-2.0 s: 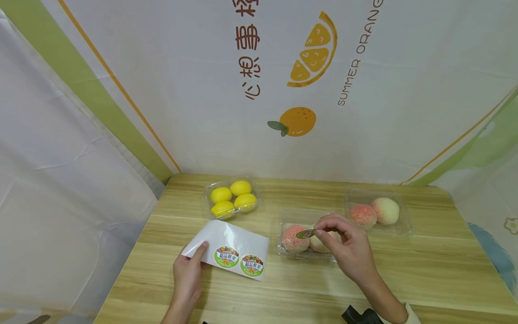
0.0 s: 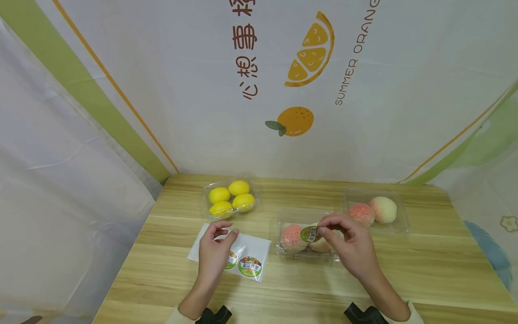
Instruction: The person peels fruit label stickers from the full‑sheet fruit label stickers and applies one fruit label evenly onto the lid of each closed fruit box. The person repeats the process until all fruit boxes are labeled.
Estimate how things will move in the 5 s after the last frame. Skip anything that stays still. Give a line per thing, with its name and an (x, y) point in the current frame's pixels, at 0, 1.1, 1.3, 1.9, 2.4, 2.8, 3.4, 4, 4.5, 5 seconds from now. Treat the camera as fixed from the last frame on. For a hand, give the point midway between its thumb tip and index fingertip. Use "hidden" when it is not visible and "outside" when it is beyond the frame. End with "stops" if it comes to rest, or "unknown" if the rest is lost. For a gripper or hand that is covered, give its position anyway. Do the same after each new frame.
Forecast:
round fruit label sticker: (310, 234) (307, 243) (307, 243) (306, 240) (300, 225) (299, 222) (299, 222) (303, 222) (308, 223) (309, 226)
left hand: (230, 228) (302, 234) (302, 235) (300, 231) (291, 219) (290, 216) (289, 216) (289, 219) (293, 224) (295, 227)
right hand: (316, 229) (306, 231) (305, 232) (305, 228) (309, 228) (303, 231) (303, 230) (311, 226) (317, 223) (316, 224)

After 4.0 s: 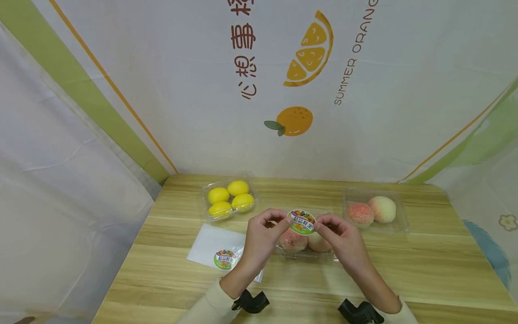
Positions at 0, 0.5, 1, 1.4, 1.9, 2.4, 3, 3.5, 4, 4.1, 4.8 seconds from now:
left hand: (288, 219) (293, 224) (294, 227) (294, 228) (295, 230) stops

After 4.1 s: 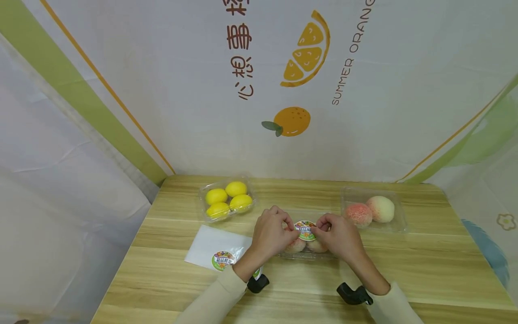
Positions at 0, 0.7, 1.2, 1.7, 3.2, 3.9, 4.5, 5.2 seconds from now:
left hand: (290, 233) (290, 232) (288, 230) (299, 238) (289, 244) (273, 240) (275, 246) (274, 241)
right hand: (312, 230) (313, 228) (314, 228) (301, 239) (318, 241) (333, 243) (330, 250) (329, 247)

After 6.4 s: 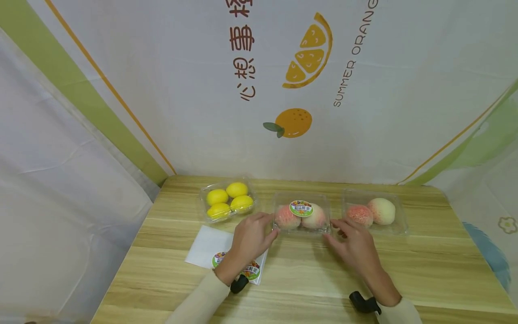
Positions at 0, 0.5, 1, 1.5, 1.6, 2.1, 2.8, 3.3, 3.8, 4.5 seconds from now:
round fruit label sticker: (301, 209) (301, 202) (300, 195) (301, 191) stops
clear box of two peaches: (301, 215) (301, 208) (300, 202) (301, 197) stops
left hand: (273, 223) (273, 216) (275, 208) (276, 203) (276, 202) (276, 199) (276, 199) (271, 206) (244, 218) (198, 215)
right hand: (324, 229) (323, 222) (321, 215) (322, 210) (321, 210) (321, 208) (322, 206) (322, 207) (294, 213) (264, 209)

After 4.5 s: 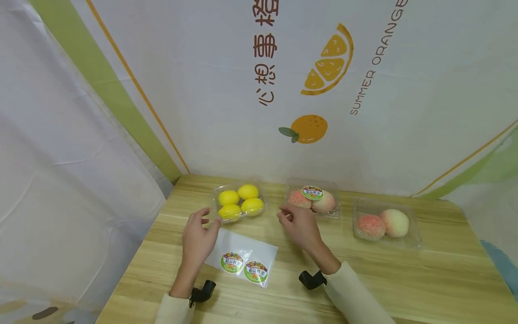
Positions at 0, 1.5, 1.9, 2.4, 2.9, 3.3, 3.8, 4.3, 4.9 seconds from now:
clear box of four lemons: (240, 202) (241, 203) (244, 205) (248, 211) (251, 217) (254, 220) (255, 222) (257, 227) (261, 233)
left hand: (210, 214) (213, 211) (216, 214) (220, 220) (221, 226) (224, 227) (224, 227) (226, 231) (230, 237)
right hand: (276, 212) (265, 209) (270, 212) (275, 219) (279, 224) (281, 226) (280, 230) (283, 239) (287, 246)

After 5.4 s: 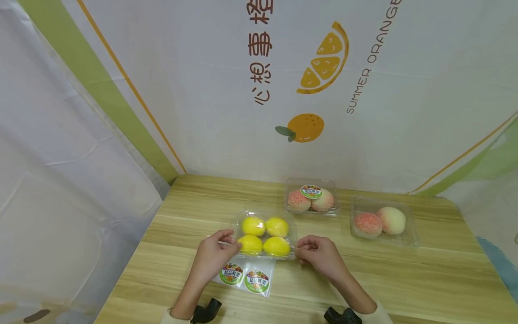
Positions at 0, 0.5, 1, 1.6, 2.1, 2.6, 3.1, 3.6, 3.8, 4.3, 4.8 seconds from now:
clear box of four lemons: (264, 237) (276, 238) (286, 236) (299, 239) (307, 241) stops
left hand: (234, 239) (246, 239) (256, 238) (269, 240) (274, 242) (276, 243) (277, 244) (277, 244) (276, 244) (262, 251) (253, 260)
right hand: (291, 250) (304, 253) (314, 251) (328, 254) (336, 256) (338, 257) stops

